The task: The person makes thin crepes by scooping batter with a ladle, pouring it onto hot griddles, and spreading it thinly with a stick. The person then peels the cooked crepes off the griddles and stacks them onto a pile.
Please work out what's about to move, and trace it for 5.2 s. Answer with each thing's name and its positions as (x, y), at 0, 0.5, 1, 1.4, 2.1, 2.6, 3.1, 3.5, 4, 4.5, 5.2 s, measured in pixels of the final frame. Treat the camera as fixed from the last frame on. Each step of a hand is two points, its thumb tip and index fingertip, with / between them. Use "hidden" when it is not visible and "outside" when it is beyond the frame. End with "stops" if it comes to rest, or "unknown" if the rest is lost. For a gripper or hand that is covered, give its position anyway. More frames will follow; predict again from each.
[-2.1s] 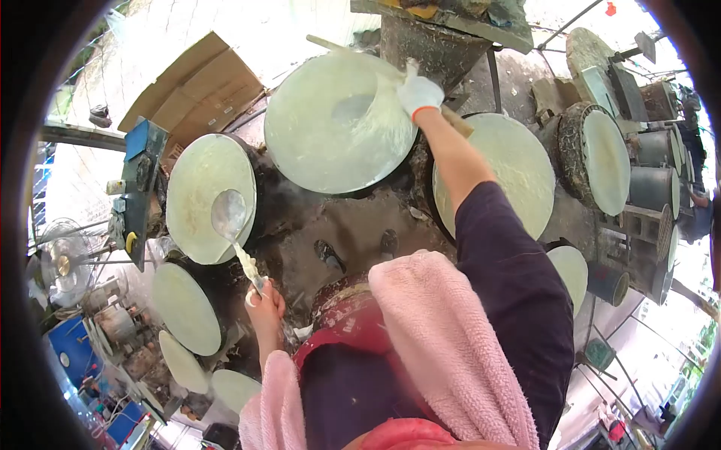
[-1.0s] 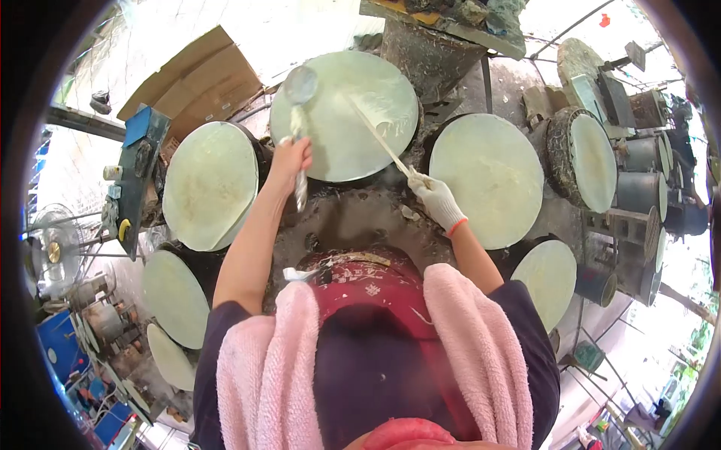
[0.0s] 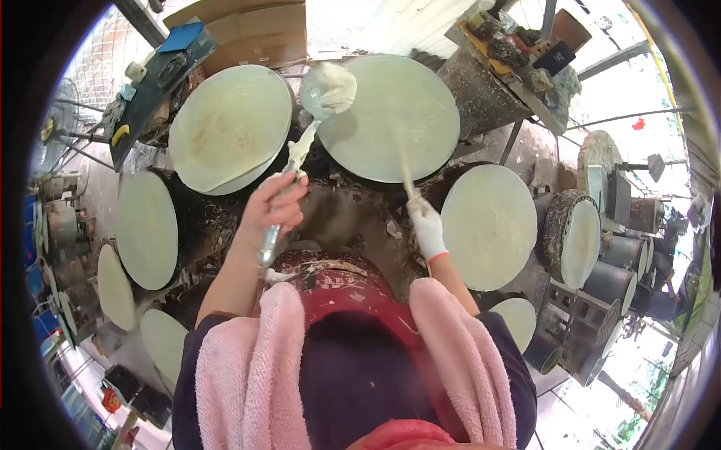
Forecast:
metal ladle: (302, 146) (129, 263) (159, 368) (187, 407) (216, 443) (214, 441) (204, 437) (229, 438) (231, 406) (256, 418) outside
long flat wooden stick: (409, 186) (278, 178) (184, 193) (138, 59) (70, 340) (98, 265) (102, 246) (114, 291) (205, 376) (270, 408) (235, 427)
thin round crepe: (230, 127) (230, 127) (219, 124) (196, 70) (93, 292) (105, 299) (115, 282) stops
left hand: (284, 174)/(304, 181) (136, 284)/(141, 278) (171, 386)/(167, 374) (198, 422)/(190, 409) (223, 446)/(219, 441) (222, 443)/(214, 439) (213, 442)/(204, 437) (235, 437)/(237, 436) (239, 410)/(243, 411) (260, 419)/(261, 419) outside
right hand: (413, 201)/(412, 199) (282, 218)/(293, 187) (211, 165)/(199, 160) (159, 55)/(165, 42) (72, 341)/(70, 331) (83, 275)/(85, 270) (99, 253)/(101, 244) (111, 297)/(112, 290) (229, 392)/(220, 378) (285, 412)/(286, 406) (269, 430)/(259, 418)

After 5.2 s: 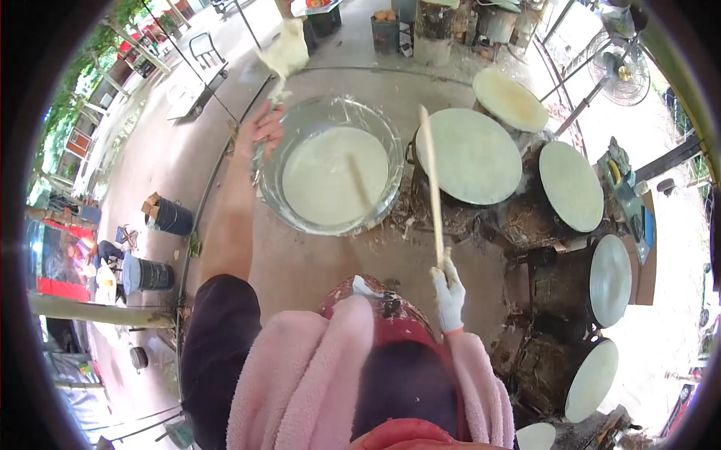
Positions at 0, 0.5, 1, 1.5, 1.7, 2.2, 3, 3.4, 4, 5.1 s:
metal ladle: (277, 90) (416, 93) (624, 280) (633, 293) (644, 274) (638, 249) (624, 232) (619, 240) (607, 239) (622, 228)
long flat wooden stick: (436, 214) (512, 254) (575, 350) (627, 321) (621, 319) (620, 296) (625, 290) (623, 292) (630, 286) (616, 269)
left hand: (266, 102)/(280, 107) (412, 98)/(415, 114) (622, 275)/(618, 287) (628, 297)/(625, 293) (635, 276)/(636, 270) (630, 251)/(629, 251) (619, 243)/(616, 245) (616, 251)/(614, 253) (603, 251)/(599, 253) (614, 236)/(611, 235)
right hand: (435, 272)/(444, 259) (492, 296)/(502, 293) (553, 370)/(553, 370) (614, 331)/(615, 336) (608, 327)/(610, 333) (616, 297)/(612, 296) (623, 302)/(616, 301) (622, 309)/(617, 308) (629, 310)/(626, 309) (613, 271)/(607, 269)

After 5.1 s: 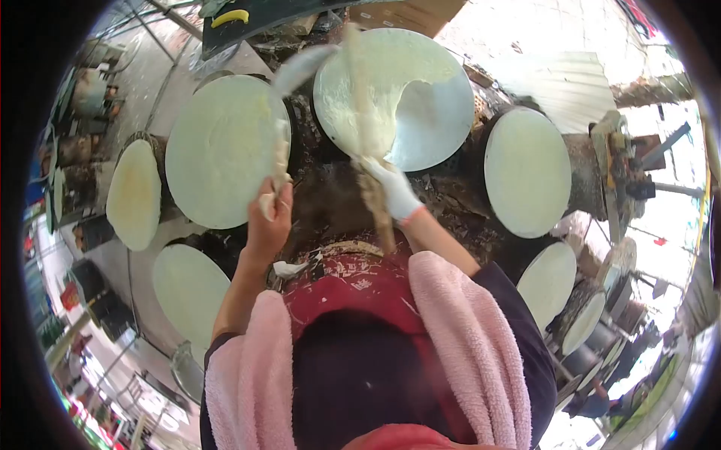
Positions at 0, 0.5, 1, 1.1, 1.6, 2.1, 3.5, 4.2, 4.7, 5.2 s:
metal ladle: (281, 141) (240, 178) (289, 180) (298, 182) (334, 178) (347, 175) (379, 126) (441, 147) (509, 376) (538, 383)
long flat wooden stick: (367, 141) (379, 168) (388, 172) (421, 158) (456, 128) (479, 142) (419, 173) (434, 254) (500, 377) (531, 390)
thin round crepe: (522, 364) (522, 364) (522, 364) (522, 364) (522, 364) (522, 364) (522, 364) (522, 364) (522, 364) (521, 395)
left hand: (286, 187)/(286, 189) (250, 214)/(254, 219) (306, 217)/(309, 216) (316, 217)/(319, 219) (350, 213)/(352, 216) (358, 210)/(361, 215) (386, 132)/(388, 140) (431, 180)/(426, 183) (504, 371)/(501, 386) (535, 382)/(530, 389)
right hand: (366, 162)/(359, 167) (372, 171)/(367, 177) (409, 202)/(414, 206) (437, 195)/(441, 199) (471, 168)/(483, 151) (473, 175)/(484, 159) (416, 207)/(415, 199) (436, 276)/(443, 261) (484, 387)/(495, 390) (519, 404)/(524, 402)

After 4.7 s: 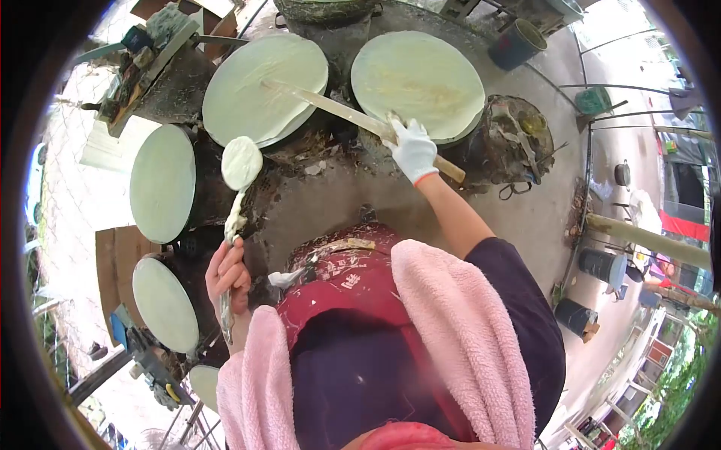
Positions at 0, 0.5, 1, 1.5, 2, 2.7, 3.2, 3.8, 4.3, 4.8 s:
metal ladle: (234, 219) (245, 133) (212, 87) (201, 61) (256, 26) (449, 64) (390, 29) (343, 67) (351, 105) (356, 123)
long flat wooden stick: (363, 120) (389, 44) outside outside outside (498, 84) (457, 83) (453, 86) (440, 80) (453, 65)
thin round crepe: (418, 85) (415, 58) outside outside outside stops
left hand: (220, 245)/(235, 242) (227, 161)/(248, 155) (205, 104)/(220, 98) (193, 76)/(207, 73) (252, 38)/(267, 41) (457, 84)/(449, 85) (402, 56)/(395, 54) (357, 88)/(358, 92) (369, 128)/(368, 130) (379, 146)/(380, 149)
right hand: (389, 140)/(394, 117) (428, 56)/(422, 45) outside outside outside (504, 117)/(510, 113) (463, 112)/(462, 112) (463, 109)/(461, 110) (466, 103)/(461, 103) (481, 80)/(475, 80)

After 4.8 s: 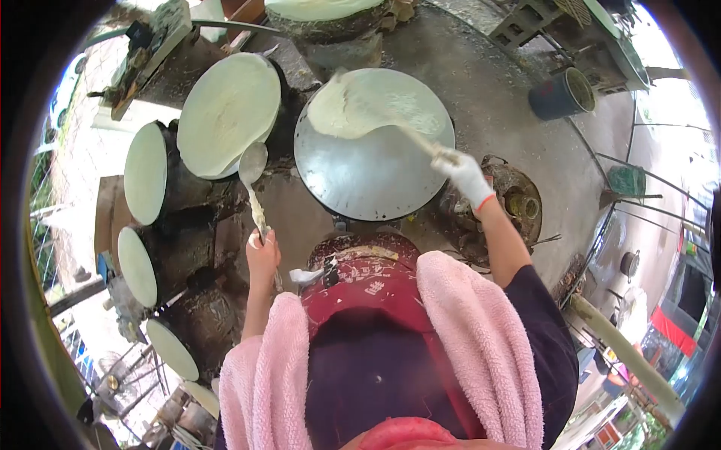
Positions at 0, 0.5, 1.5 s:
metal ladle: (256, 205) (257, 200) (296, 242)
long flat wooden stick: (408, 133) (387, 131) (379, 205)
left hand: (273, 231)/(272, 234) (268, 225)/(264, 226) (292, 271)/(290, 269)
right hand: (436, 162)/(434, 156) (426, 153)/(424, 144) (377, 246)/(374, 248)

